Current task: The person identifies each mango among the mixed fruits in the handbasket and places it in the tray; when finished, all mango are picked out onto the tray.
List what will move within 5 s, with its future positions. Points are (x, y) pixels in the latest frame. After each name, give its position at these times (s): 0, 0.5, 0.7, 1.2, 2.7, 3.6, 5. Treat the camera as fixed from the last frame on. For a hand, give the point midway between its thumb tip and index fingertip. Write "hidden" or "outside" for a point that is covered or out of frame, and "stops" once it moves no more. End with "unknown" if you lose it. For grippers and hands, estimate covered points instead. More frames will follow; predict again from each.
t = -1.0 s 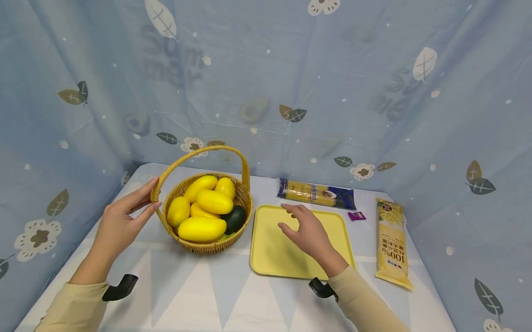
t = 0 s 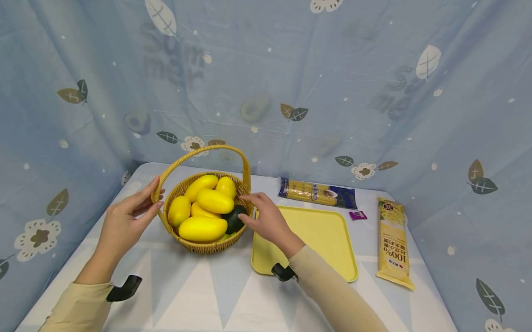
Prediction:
yellow mango: (215, 201) (215, 201) (215, 200) (213, 199) (251, 201) (276, 215) (276, 214)
right hand: (237, 207) (219, 200) (215, 198) (209, 198) (249, 204) (275, 217) (272, 215)

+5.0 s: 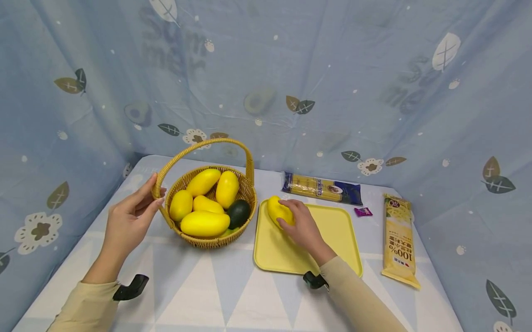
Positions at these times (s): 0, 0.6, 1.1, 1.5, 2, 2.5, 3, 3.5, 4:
yellow mango: (205, 224) (205, 224) (205, 224) (205, 224) (202, 224) (204, 223) (238, 216) (288, 211) (311, 213)
right hand: (276, 211) (258, 210) (230, 215) (211, 222) (199, 223) (201, 222) (235, 216) (287, 210) (309, 211)

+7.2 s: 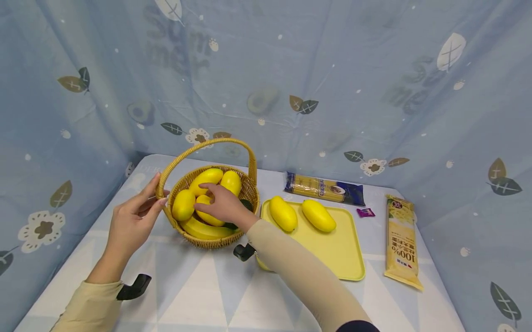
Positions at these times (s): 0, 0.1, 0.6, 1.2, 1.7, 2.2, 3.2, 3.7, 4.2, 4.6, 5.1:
yellow mango: (184, 205) (184, 205) (184, 204) (184, 204) (185, 208) (185, 209) (202, 207) (235, 205) (286, 210) (327, 213) (350, 219)
right hand: (193, 196) (190, 195) (177, 197) (177, 202) (177, 206) (177, 209) (198, 206) (230, 204) (282, 209) (325, 213) (349, 216)

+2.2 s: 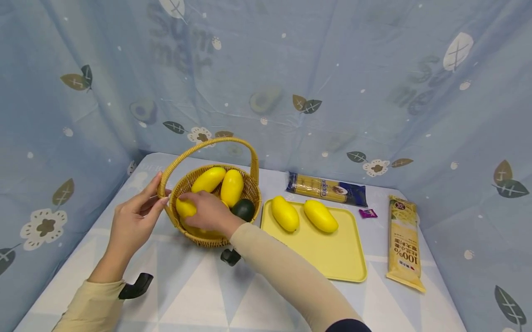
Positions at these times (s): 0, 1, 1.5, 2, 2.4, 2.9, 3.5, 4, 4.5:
yellow mango: (187, 208) (204, 206) (237, 205) (288, 210) (329, 214) (352, 220) stops
right hand: (179, 209) (199, 205) (232, 204) (284, 209) (327, 213) (351, 216) stops

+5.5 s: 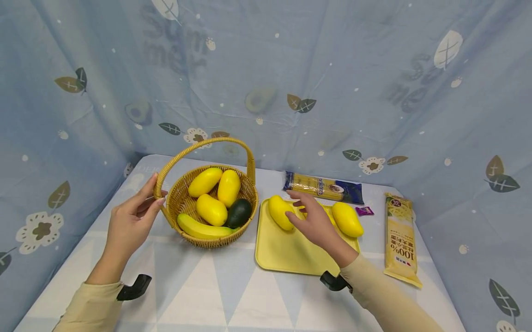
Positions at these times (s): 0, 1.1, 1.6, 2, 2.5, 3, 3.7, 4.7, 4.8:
yellow mango: (212, 210) (208, 209) (201, 210) (200, 210) (198, 210) (212, 208) (269, 222) (277, 247) (277, 247)
right hand: (284, 203) (207, 204) (200, 210) (199, 210) (197, 210) (211, 208) (266, 224) (275, 249) (275, 249)

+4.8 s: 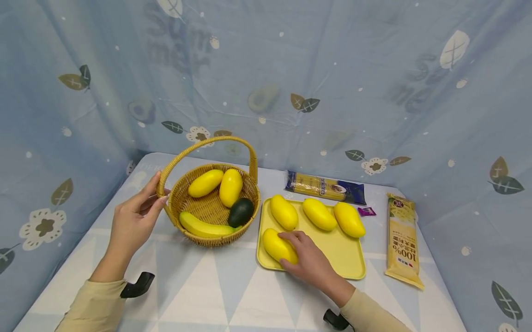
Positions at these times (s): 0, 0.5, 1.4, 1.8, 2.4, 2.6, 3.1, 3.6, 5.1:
yellow mango: (279, 247) (280, 247) (267, 249) stops
yellow mango: (231, 187) (231, 187) (231, 187) (231, 187) (221, 189) (219, 189) (215, 188) (215, 187) (248, 198)
right hand: (276, 249) (276, 248) (249, 205) (230, 187) (221, 183) (218, 184) (213, 187) (211, 188) (245, 197)

